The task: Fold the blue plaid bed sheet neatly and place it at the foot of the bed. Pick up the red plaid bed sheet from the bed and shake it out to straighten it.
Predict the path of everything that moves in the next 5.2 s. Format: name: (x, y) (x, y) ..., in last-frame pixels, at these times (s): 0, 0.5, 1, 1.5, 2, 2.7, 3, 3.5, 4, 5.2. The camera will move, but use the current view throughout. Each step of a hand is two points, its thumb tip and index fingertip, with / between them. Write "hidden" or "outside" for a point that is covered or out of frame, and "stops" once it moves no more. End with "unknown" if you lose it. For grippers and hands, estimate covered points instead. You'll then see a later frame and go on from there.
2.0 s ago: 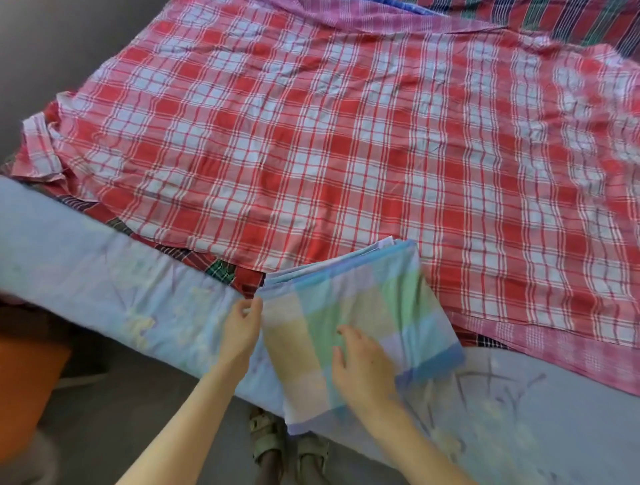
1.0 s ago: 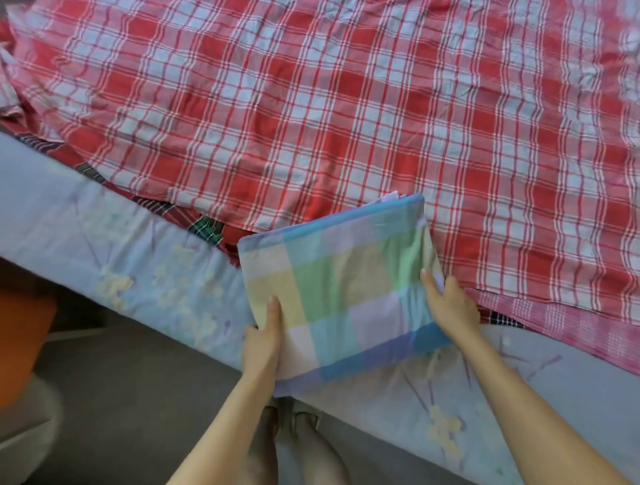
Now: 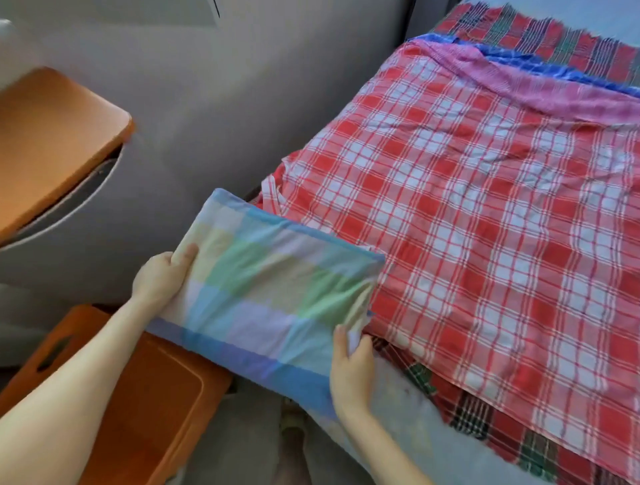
folded pastel blue plaid sheet: (268, 300) (266, 269) (266, 269) (266, 269) hidden hidden hidden hidden hidden hidden
red and white plaid sheet: (490, 225) (490, 225) (444, 205) outside outside hidden hidden outside outside hidden
left hand: (191, 242)/(185, 274) (256, 203)/(242, 215) (255, 202)/(253, 207) (389, 98)/(378, 102) outside unknown
right hand: (340, 324)/(344, 344) (363, 283)/(394, 275) (376, 320)/(407, 288) (514, 347)/(528, 333) outside unknown

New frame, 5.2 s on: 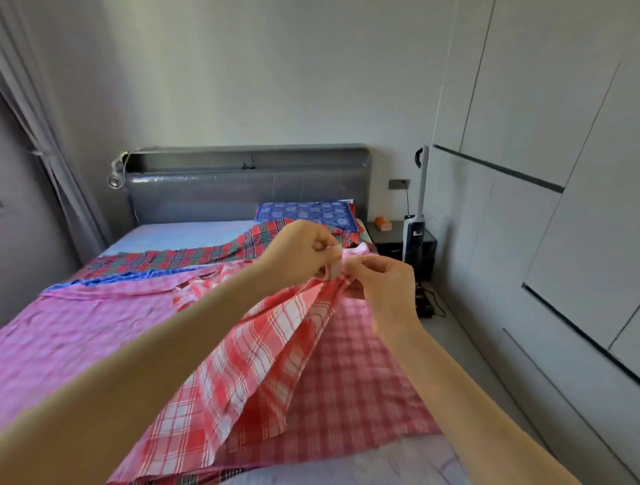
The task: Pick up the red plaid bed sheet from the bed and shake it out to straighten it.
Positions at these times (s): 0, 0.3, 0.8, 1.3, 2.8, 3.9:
red and white plaid sheet: (250, 355) (242, 368) (244, 400) (238, 412) (196, 331) (299, 318)
left hand: (338, 250)/(336, 267) (325, 262)/(318, 269) (327, 299)/(329, 294) (329, 340)/(321, 330) (270, 293)/(268, 287) (254, 323)/(260, 335)
right hand: (345, 267)/(341, 272) (326, 267)/(324, 287) (329, 313)/(313, 309) (318, 336)/(308, 322) (307, 134)/(298, 126) (452, 196)/(455, 185)

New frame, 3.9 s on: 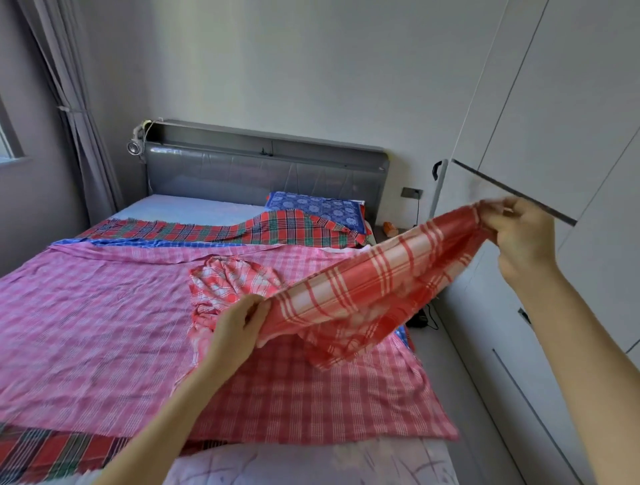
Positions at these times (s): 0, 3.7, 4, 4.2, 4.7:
red and white plaid sheet: (310, 305) hidden (45, 259) (61, 331) (95, 435)

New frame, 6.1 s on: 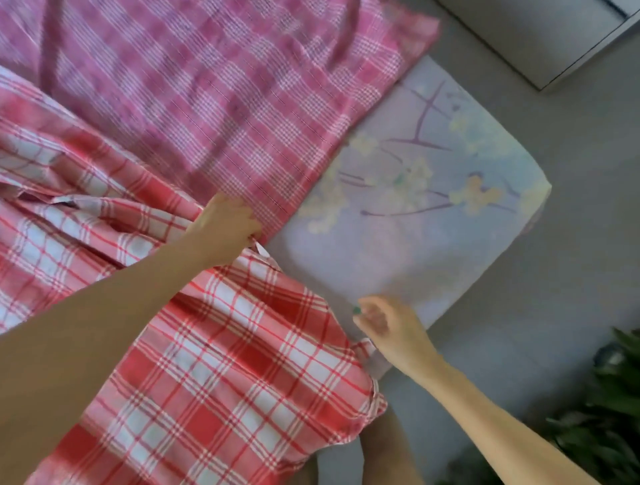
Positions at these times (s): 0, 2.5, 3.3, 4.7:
red and white plaid sheet: (190, 360) (205, 300) outside outside
left hand: (233, 256)/(239, 250) (167, 141)/(169, 133) (60, 155)/(62, 160) outside
right hand: (355, 318)/(356, 303) (456, 306)/(459, 309) (72, 97)/(91, 101) outside

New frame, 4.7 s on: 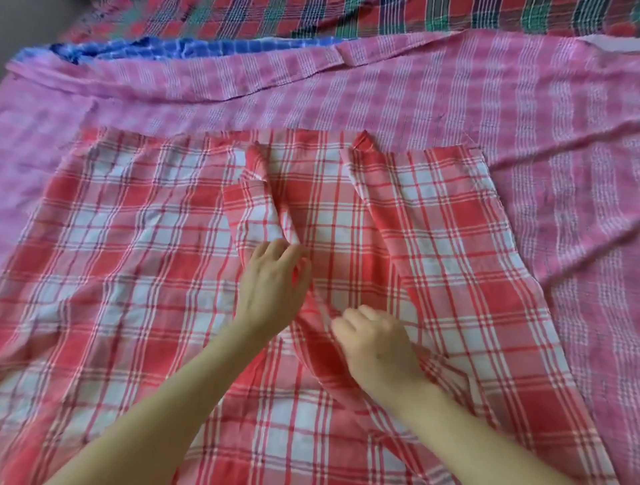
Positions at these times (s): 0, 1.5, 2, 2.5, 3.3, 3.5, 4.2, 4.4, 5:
red and white plaid sheet: (280, 320) (320, 258) (392, 240) (402, 244) (446, 225) (463, 276) hidden hidden outside
left hand: (300, 260)/(297, 263) (445, 168)/(422, 171) (485, 70)/(478, 77) (474, 136)/(469, 144) (597, 34)/(593, 24) unknown
right hand: (345, 335)/(343, 340) (494, 205)/(501, 216) (534, 188)/(570, 207) (531, 257)/(562, 218) (546, 253)/(571, 224) outside unknown

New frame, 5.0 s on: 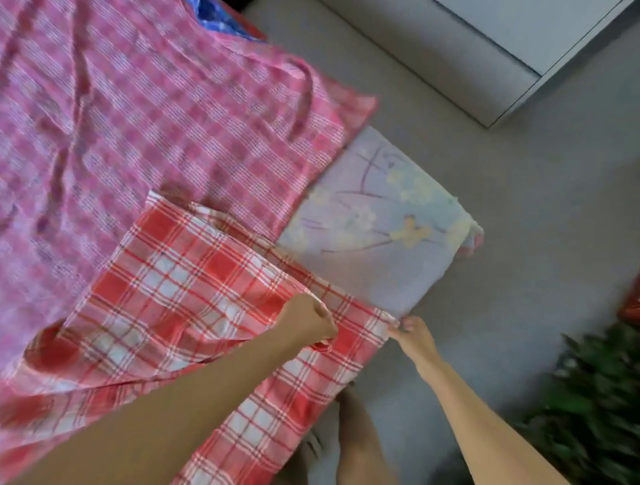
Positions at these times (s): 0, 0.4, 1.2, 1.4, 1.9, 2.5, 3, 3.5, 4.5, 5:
red and white plaid sheet: (190, 335) (187, 353) outside outside hidden hidden hidden hidden hidden hidden
left hand: (330, 335)/(332, 339) (314, 361)/(313, 363) outside outside unknown
right hand: (382, 326)/(392, 333) (381, 337)/(396, 342) outside outside outside outside unknown

